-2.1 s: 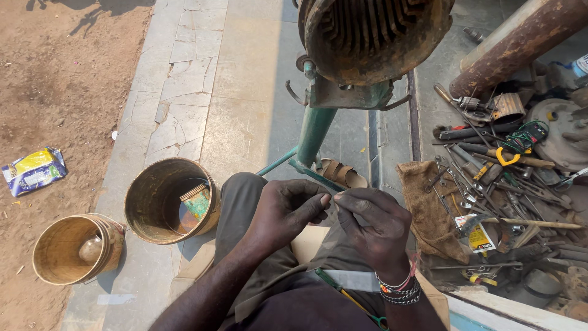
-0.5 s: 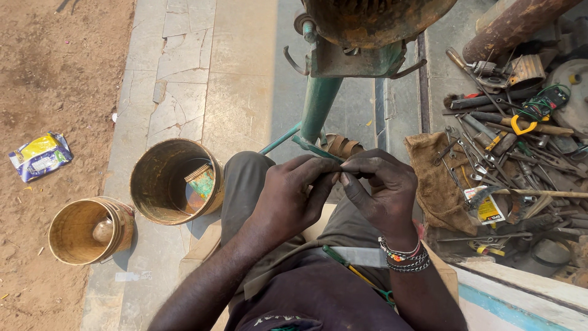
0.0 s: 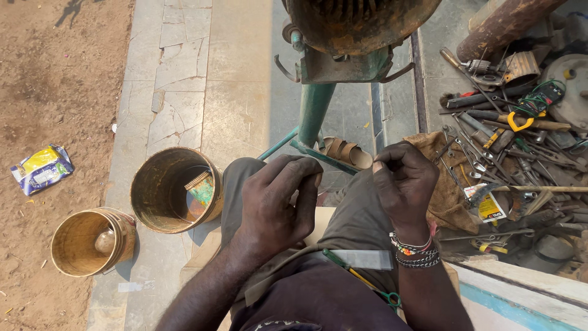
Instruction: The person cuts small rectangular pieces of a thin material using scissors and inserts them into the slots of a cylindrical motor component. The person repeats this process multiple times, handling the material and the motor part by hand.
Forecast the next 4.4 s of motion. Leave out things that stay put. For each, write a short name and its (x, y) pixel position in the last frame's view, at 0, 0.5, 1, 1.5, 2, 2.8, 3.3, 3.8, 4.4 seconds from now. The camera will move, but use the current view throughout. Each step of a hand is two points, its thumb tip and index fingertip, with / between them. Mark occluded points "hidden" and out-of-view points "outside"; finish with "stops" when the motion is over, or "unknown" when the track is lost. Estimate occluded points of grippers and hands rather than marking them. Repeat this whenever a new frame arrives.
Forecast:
clear plastic strip: (347, 171) (341, 170) (356, 199) (355, 196) (391, 37) hidden hidden hidden hidden
left hand: (322, 174)/(322, 167) (333, 178)/(337, 168) (314, 160)/(312, 155) (329, 173)/(345, 164) (325, 36)/outside (340, 45)/outside (344, 36)/outside (334, 36)/outside (335, 35)/outside
right hand: (372, 163)/(373, 159) (344, 176)/(344, 171) (389, 178)/(391, 172) (350, 165)/(346, 149) (377, 44)/(398, 23) (363, 20)/(373, 3) (383, 54)/(399, 17) (387, 56)/(398, 23) (384, 37)/(388, 16)

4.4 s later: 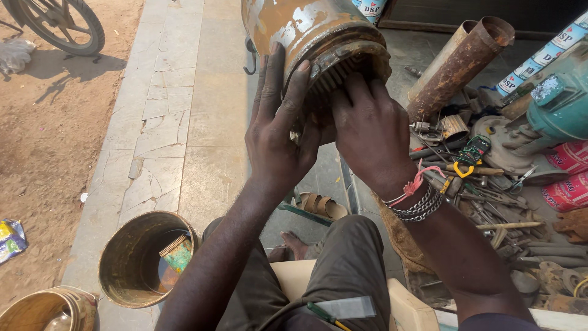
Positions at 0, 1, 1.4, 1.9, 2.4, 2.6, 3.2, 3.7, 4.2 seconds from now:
green-handled scissors: outside outside outside outside outside outside (358, 329) outside (462, 310)
yellow tool with green handle: (331, 319) (331, 319) (331, 319) (331, 319) (331, 319) (331, 319) (331, 319) (348, 318) (438, 264)
clear plastic strip: hidden hidden hidden hidden hidden hidden hidden (277, 278) (258, 274)
left hand: (304, 114)/(304, 70) (300, 107)/(298, 61) (285, 233)/(286, 219) (275, 318)/(283, 313) (284, 320)/(287, 311) (281, 328)/(282, 319) (284, 319)/(284, 313) (272, 296)/(277, 268) (258, 287)/(263, 268)
right hand: (341, 114)/(342, 100) (348, 148)/(338, 102) (353, 317)/(347, 297) (373, 316)/(372, 298) outside outside outside outside outside/(416, 315)

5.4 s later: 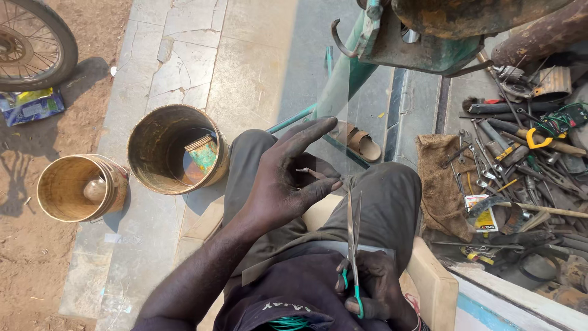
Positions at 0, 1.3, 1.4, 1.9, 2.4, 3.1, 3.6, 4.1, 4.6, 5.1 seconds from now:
green-handled scissors: (352, 248) (350, 246) (350, 247) (352, 245) (361, 240) (373, 227) (382, 217) (377, 226) (374, 231) (425, 230)
clear plastic strip: (334, 120) (349, 115) (349, 115) (359, 125) (377, 144) (392, 165) (399, 184) (385, 223) (379, 226) (321, 181)
left hand: (336, 185)/(330, 119) (351, 194)/(348, 120) (351, 193)/(349, 118) (357, 204)/(359, 125) (368, 224)/(378, 142) (380, 244)/(389, 163) (384, 256)/(400, 181) (387, 213)/(403, 148) (384, 219)/(399, 151) (317, 173)/(343, 159)
right hand: (353, 305)/(341, 270) (337, 291)/(337, 264) (338, 291)/(338, 263) (338, 287)/(340, 265) (344, 281)/(346, 255) (351, 266)/(356, 243) (360, 260)/(367, 233) (356, 265)/(359, 241) (356, 260)/(362, 241) (394, 270)/(400, 251)

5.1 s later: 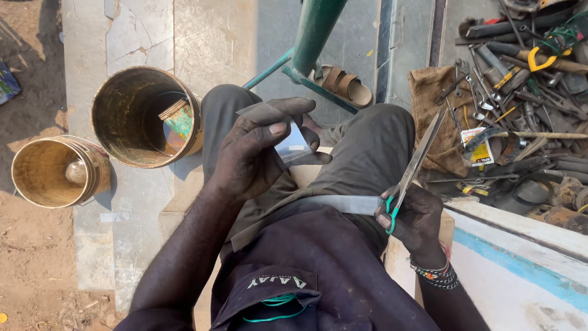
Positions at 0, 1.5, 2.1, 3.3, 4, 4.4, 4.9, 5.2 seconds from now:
green-handled scissors: (410, 173) (404, 157) (396, 101) (345, 195) (350, 195) (354, 191) (359, 182) (366, 181)
clear plastic strip: hidden (335, 155) (351, 125) (322, 51) (338, 71) (355, 82) (364, 99) (372, 114)
left hand: (277, 127)/(309, 106) (337, 156)/(330, 144) (337, 165)/(346, 146) (332, 144)/(333, 76) (347, 158)/(353, 89) (354, 170)/(362, 101) (364, 191)/(371, 119) (369, 201)/(375, 130)
right hand: (379, 217)/(385, 197) (366, 193)/(374, 174) (361, 137)/(372, 121) (337, 243)/(334, 217) (337, 237)/(336, 212) (338, 232)/(341, 211) (340, 224)/(344, 203) (346, 223)/(348, 200)

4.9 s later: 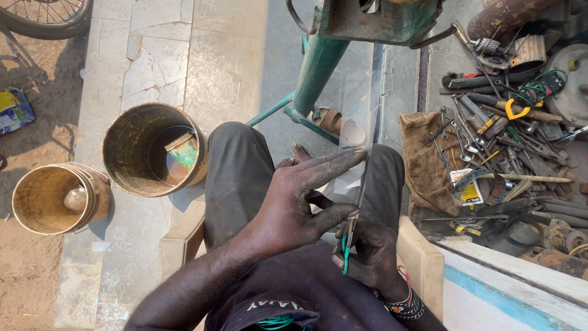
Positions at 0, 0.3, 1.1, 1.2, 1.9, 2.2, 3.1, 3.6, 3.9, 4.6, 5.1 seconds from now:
green-handled scissors: (354, 216) (360, 215) (357, 219) (355, 218) (369, 210) (395, 204) (404, 203) (399, 189) (394, 165) (428, 149) (341, 239)
clear plastic strip: (354, 138) (361, 151) (353, 198) (353, 197) (344, 213) (290, 199) (308, 182) (316, 176) (307, 176) (313, 187) (278, 130)
clear plastic strip: hidden hidden hidden hidden hidden hidden hidden (347, 193) (340, 192) (338, 171) (304, 99)
left hand: (355, 221)/(360, 155) (360, 230)/(364, 164) (353, 199)/(361, 148) (353, 200)/(361, 149) (346, 207)/(330, 130) (295, 183)/(312, 148) (315, 234)/(317, 222) (328, 193)/(324, 191) (333, 191)/(325, 186) (337, 203)/(341, 182) (318, 169)/(311, 112)
right hand: (335, 257)/(338, 237) (341, 256)/(343, 233) (343, 263)/(341, 231) (343, 264)/(341, 225) (347, 246)/(356, 230) (367, 246)/(372, 227) (374, 242)/(379, 224) (363, 214)/(372, 199) (352, 193)/(360, 176) (375, 169)/(390, 154) (341, 288)/(332, 254)

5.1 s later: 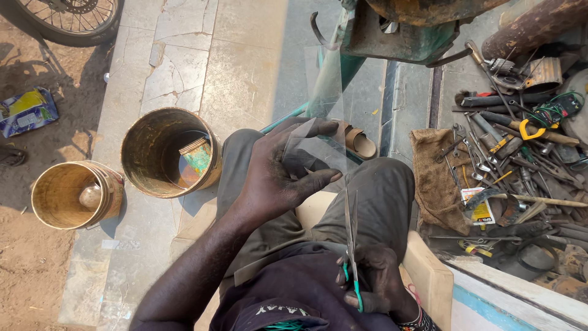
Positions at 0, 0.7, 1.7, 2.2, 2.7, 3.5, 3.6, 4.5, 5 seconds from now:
green-handled scissors: (351, 248) (352, 240) (353, 239) (359, 227) (362, 218) (378, 214) (380, 213) (458, 202) (442, 203)
clear plastic strip: (300, 138) (316, 145) (326, 156) (335, 166) (342, 182) (350, 225) (351, 226) (380, 251) (341, 226)
clear plastic strip: (326, 110) (341, 110) (351, 121) (364, 132) (371, 144) (386, 176) (386, 179) (423, 212) (382, 236)
left hand: (335, 177)/(332, 123) (346, 186)/(346, 125) (352, 203)/(358, 135) (357, 207)/(368, 143) (362, 225)/(371, 160) (365, 256)/(383, 194) (364, 258)/(382, 197) (395, 262)/(413, 239) (368, 246)/(368, 219)
right hand: (350, 297)/(342, 263) (340, 282)/(343, 260) (341, 279)/(341, 252) (341, 264)/(346, 242) (343, 255)/(350, 234) (359, 254)/(361, 224) (361, 255)/(362, 225) (408, 234)/(420, 211) (392, 222)/(403, 205)

